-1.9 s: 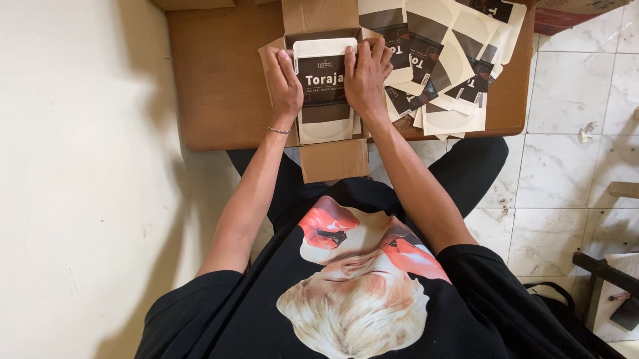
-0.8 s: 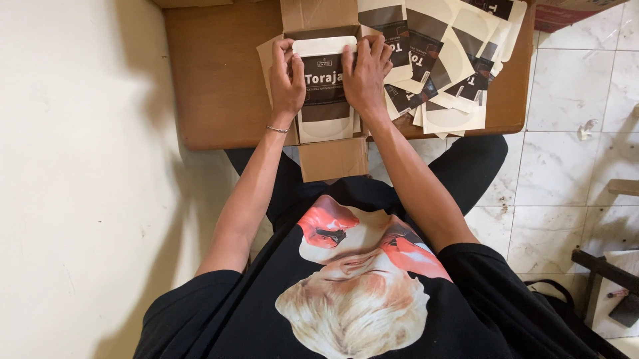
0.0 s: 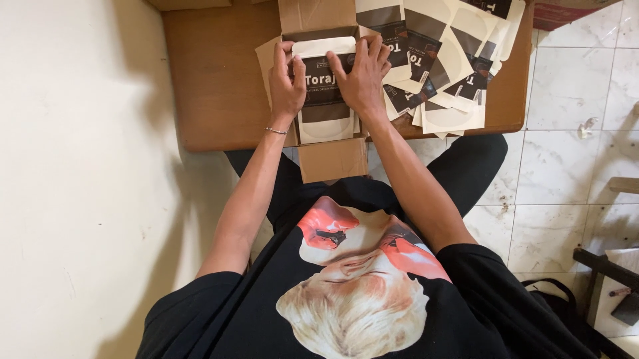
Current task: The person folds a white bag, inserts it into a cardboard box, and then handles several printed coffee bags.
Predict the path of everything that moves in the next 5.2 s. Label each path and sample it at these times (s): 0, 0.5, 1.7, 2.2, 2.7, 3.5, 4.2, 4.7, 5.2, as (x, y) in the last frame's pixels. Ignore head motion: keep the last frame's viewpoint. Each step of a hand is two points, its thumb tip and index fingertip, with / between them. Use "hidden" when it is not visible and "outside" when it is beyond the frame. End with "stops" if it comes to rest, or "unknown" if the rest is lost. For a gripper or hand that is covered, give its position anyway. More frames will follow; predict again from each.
left hand: (298, 55)/(298, 52) (299, 55)/(298, 53) (299, 55)/(299, 55) (298, 54)/(299, 55) (299, 55)/(300, 55) (308, 66)/(305, 66) (307, 66)/(302, 57) stops
right hand: (331, 52)/(353, 56) (329, 54)/(346, 32) (343, 52)/(343, 41) (327, 56)/(343, 38) (339, 50)/(345, 35) (325, 57)/(344, 40) stops

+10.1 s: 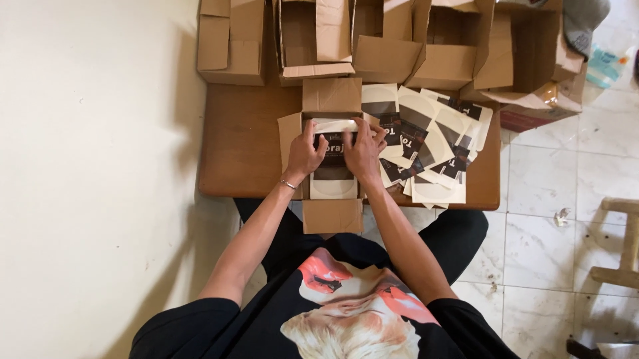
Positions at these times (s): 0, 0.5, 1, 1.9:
right hand: (345, 133)/(352, 121) (341, 133)/(353, 122) (338, 134)/(353, 121) (330, 134)/(353, 123)

